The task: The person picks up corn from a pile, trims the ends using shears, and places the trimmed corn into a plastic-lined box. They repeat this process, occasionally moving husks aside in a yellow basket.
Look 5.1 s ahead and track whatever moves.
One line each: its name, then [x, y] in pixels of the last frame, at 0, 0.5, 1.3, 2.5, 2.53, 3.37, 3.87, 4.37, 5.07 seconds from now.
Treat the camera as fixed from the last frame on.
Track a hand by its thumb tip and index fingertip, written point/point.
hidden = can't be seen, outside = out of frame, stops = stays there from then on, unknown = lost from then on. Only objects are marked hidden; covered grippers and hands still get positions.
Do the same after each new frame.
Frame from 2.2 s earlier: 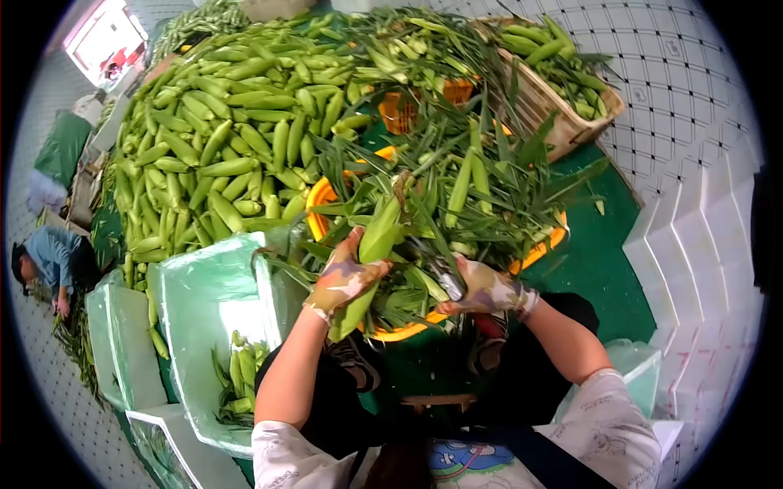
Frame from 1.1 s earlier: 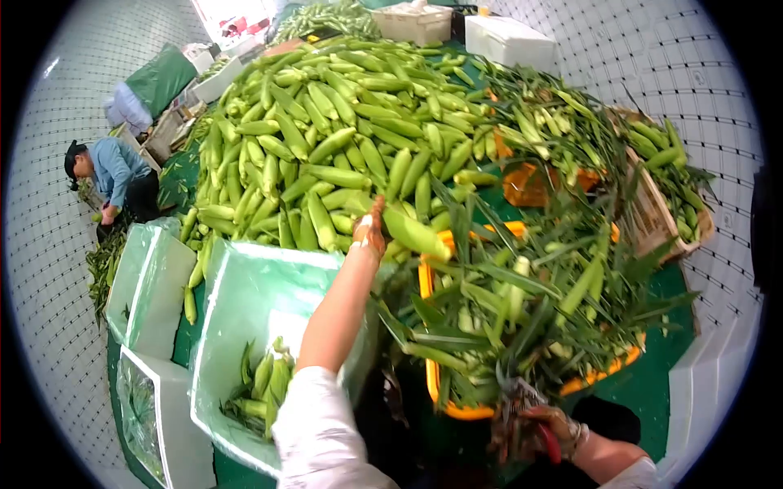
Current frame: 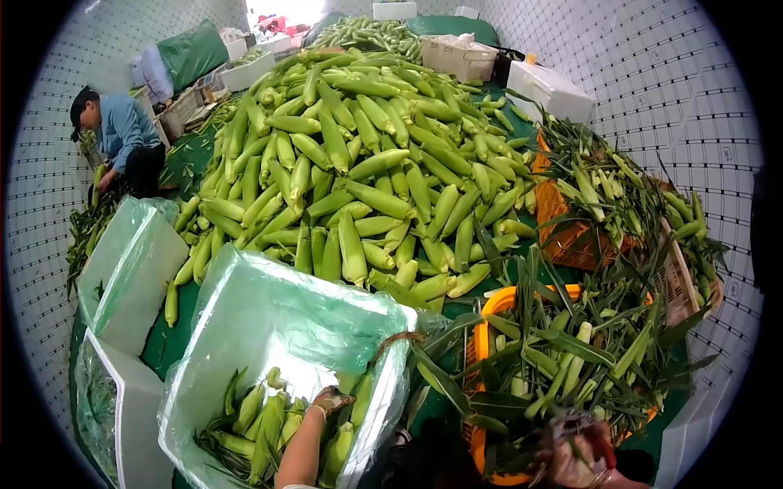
red-handled pruning shears: [585, 438] [607, 434] [651, 454] [686, 333] [680, 342] [662, 367] [591, 448] [633, 440] [621, 456]
ear of corn in green husk: [360, 401] [351, 397] [641, 386] [525, 359] [524, 377] [548, 437] [551, 430] [553, 417] [576, 456]
left hand: [347, 395]/[337, 391] [359, 396]/[349, 385] [603, 472]/[585, 404] [520, 303]/[511, 293] [540, 313]/[523, 302] [566, 428]/[554, 402] [576, 398]/[564, 380] [565, 400]/[562, 412] [601, 428]/[581, 442]
right hand: [577, 449]/[558, 434] [617, 436]/[583, 428] [630, 471]/[657, 434] [675, 336]/[684, 322] [670, 344]/[682, 327] [655, 369]/[664, 360] [581, 464]/[601, 427] [624, 461]/[618, 445] [613, 478]/[608, 455]

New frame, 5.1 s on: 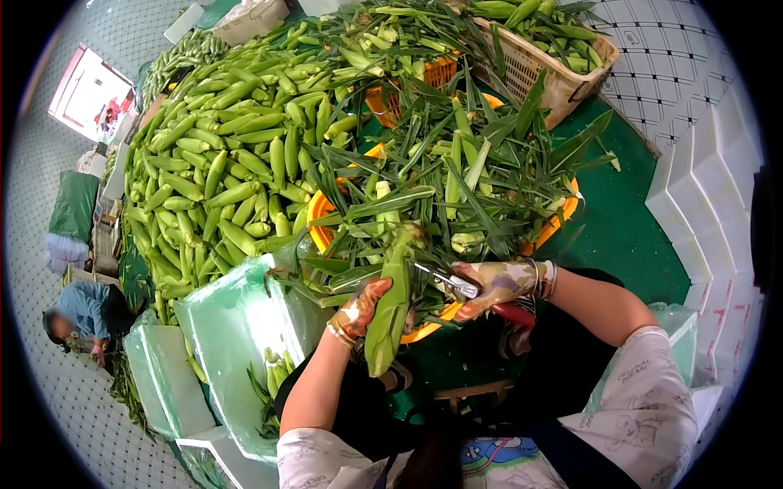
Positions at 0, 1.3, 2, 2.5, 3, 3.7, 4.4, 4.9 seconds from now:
red-handled pruning shears: [466, 289] [494, 242] [442, 291] [469, 303] [445, 286] [415, 310] [422, 298] [391, 309]
ear of corn in green husk: [390, 306] [342, 268] [400, 247] [320, 242] hidden hidden hidden hidden
ear of corn in green husk: hidden hidden hidden hidden hidden [305, 379] [316, 364] [230, 384]
left hand: [388, 274]/[404, 287] [334, 243]/[336, 242] [339, 246]/[357, 248] [283, 228]/[291, 222] [125, 222]/[137, 203] [312, 376]/[304, 369] [323, 361]/[320, 355] [216, 381]/[215, 373]
right hand: [462, 318]/[451, 291] [472, 271]/[480, 265] [436, 300]/[442, 266] [462, 291]/[455, 318] [436, 307]/[432, 299] [406, 328]/[404, 306] [421, 319]/[420, 289] [379, 327]/[382, 320]

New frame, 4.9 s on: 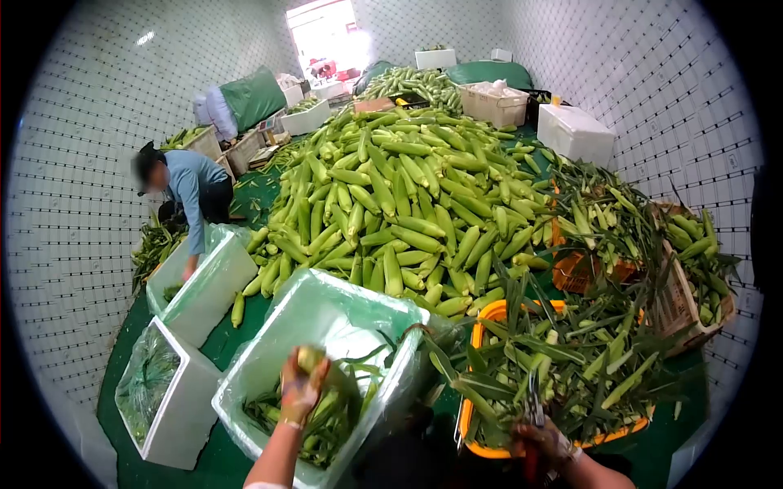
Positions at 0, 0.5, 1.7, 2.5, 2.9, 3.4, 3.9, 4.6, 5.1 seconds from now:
red-handled pruning shears: [535, 421] [615, 380] [600, 389] [572, 418] [562, 414] [574, 433] [614, 411] [560, 427] [599, 425]
ear of corn in green husk: [321, 374] [590, 380] [579, 387] [512, 386] [521, 413] [514, 416] [526, 412] [538, 372] [526, 382]
left hand: [312, 361]/[316, 355] [555, 414]/[582, 393] [571, 413]/[564, 376] [523, 380]/[515, 352] [548, 405]/[534, 380] [522, 408]/[518, 393] [550, 392]/[541, 389] [512, 355]/[510, 346] [530, 330]/[546, 340]
right hand: [521, 428]/[515, 425] [625, 355]/[612, 349] [589, 385]/[593, 376] [561, 432]/[581, 402] [562, 416]/[583, 398] [565, 451]/[564, 427] [600, 412]/[596, 420] [544, 431]/[558, 416] [583, 431]/[577, 435]

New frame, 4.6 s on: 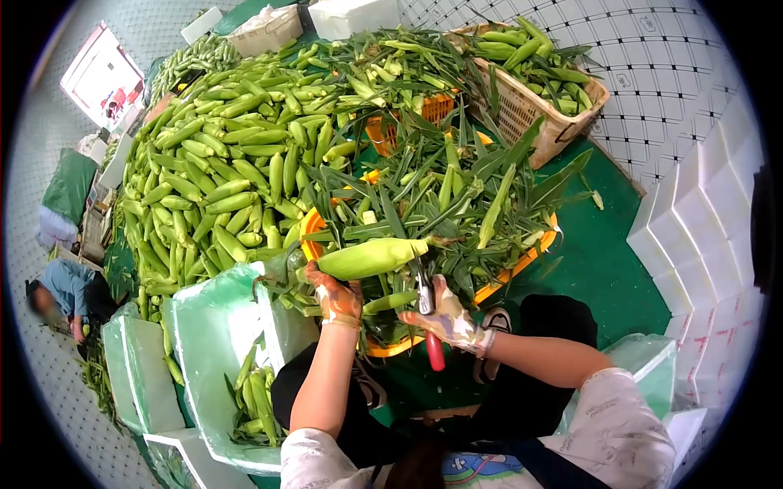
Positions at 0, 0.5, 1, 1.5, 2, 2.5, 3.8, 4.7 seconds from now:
red-handled pruning shears: [426, 300] [461, 282] [407, 234] [324, 286] [354, 226] [411, 271] [401, 276] [379, 289]
ear of corn in green husk: [365, 259] [337, 283] [374, 319] [207, 231] hidden hidden hidden hidden
ear of corn in green husk: hidden hidden hidden hidden hidden hidden [243, 409] [316, 276]
bunch of loose corn husks: hidden hidden hidden [299, 292] [320, 254] [387, 237] hidden [431, 215]
left hand: [320, 262]/[321, 252] [302, 235]/[329, 232] [372, 288]/[404, 283] [175, 247]/[184, 231] [305, 273]/[303, 263] [395, 273]/[379, 240] [255, 388]/[249, 390] [320, 279]/[310, 257]
right hand: [405, 315]/[419, 288] [442, 298]/[442, 304] [399, 243]/[393, 254] [331, 298]/[323, 268] [357, 239]/[363, 219] [406, 276]/[412, 254] [390, 277]/[396, 258] [358, 318]/[357, 286]

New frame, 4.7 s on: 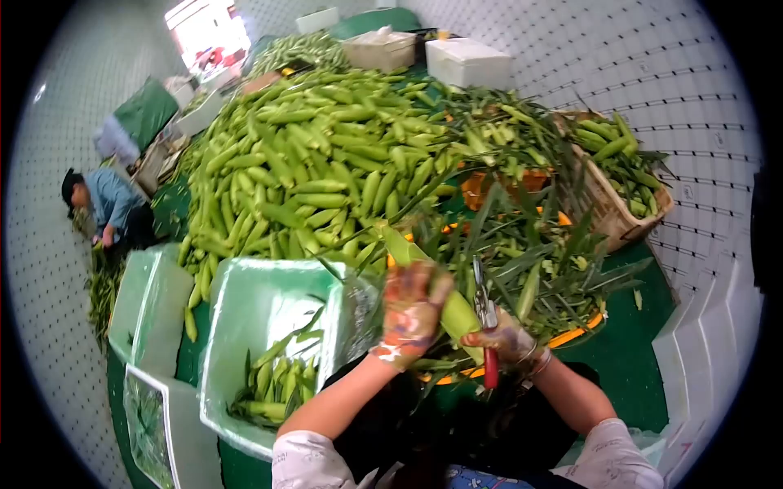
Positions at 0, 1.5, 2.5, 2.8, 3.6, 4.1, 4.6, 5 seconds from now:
red-handled pruning shears: [487, 318] [489, 318] [495, 347] [503, 345] [521, 334] [487, 331] [509, 341] [495, 328]
ear of corn in green husk: [438, 293] [438, 283] [444, 314] [446, 351] [473, 339] [335, 222] hidden hidden
ear of corn in green husk: hidden hidden hidden hidden hidden hidden [273, 351] [289, 381]
left hand: [439, 296]/[440, 276] [379, 266]/[402, 269] [463, 314]/[446, 286] [470, 349]/[461, 322] [484, 331]/[487, 329] [306, 214]/[314, 211] [216, 281]/[221, 282] [301, 376]/[286, 377]
right hand: [466, 336]/[465, 311] [474, 327]/[502, 298] [481, 365]/[488, 333] [494, 362]/[495, 320] [513, 343]/[507, 330] [473, 335]/[475, 333] [501, 324]/[500, 332] [484, 326]/[485, 333]

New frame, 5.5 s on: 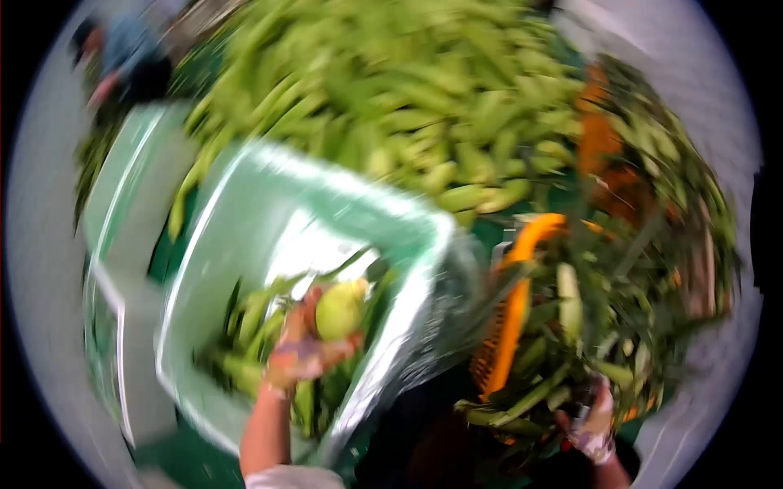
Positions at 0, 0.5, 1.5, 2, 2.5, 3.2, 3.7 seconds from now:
red-handled pruning shears: [582, 406] [602, 416] [635, 417] [650, 393] [691, 420] [661, 414] [622, 422]
ear of corn in green husk: [340, 311] [557, 385] [631, 363] [577, 352] [631, 397] [597, 337] [611, 392]
left hand: [350, 357]/[335, 300] [566, 407]/[585, 368] [636, 357]/[633, 343] [603, 374]/[602, 340] [649, 437]/[659, 393] [613, 366]/[599, 325] [613, 408]/[625, 365]
right hand: [561, 414]/[589, 374] [586, 428]/[607, 391] [621, 428]/[615, 404] [638, 394]/[640, 375] [700, 403]/[709, 383] [647, 418]/[679, 386] [607, 447]/[631, 387]

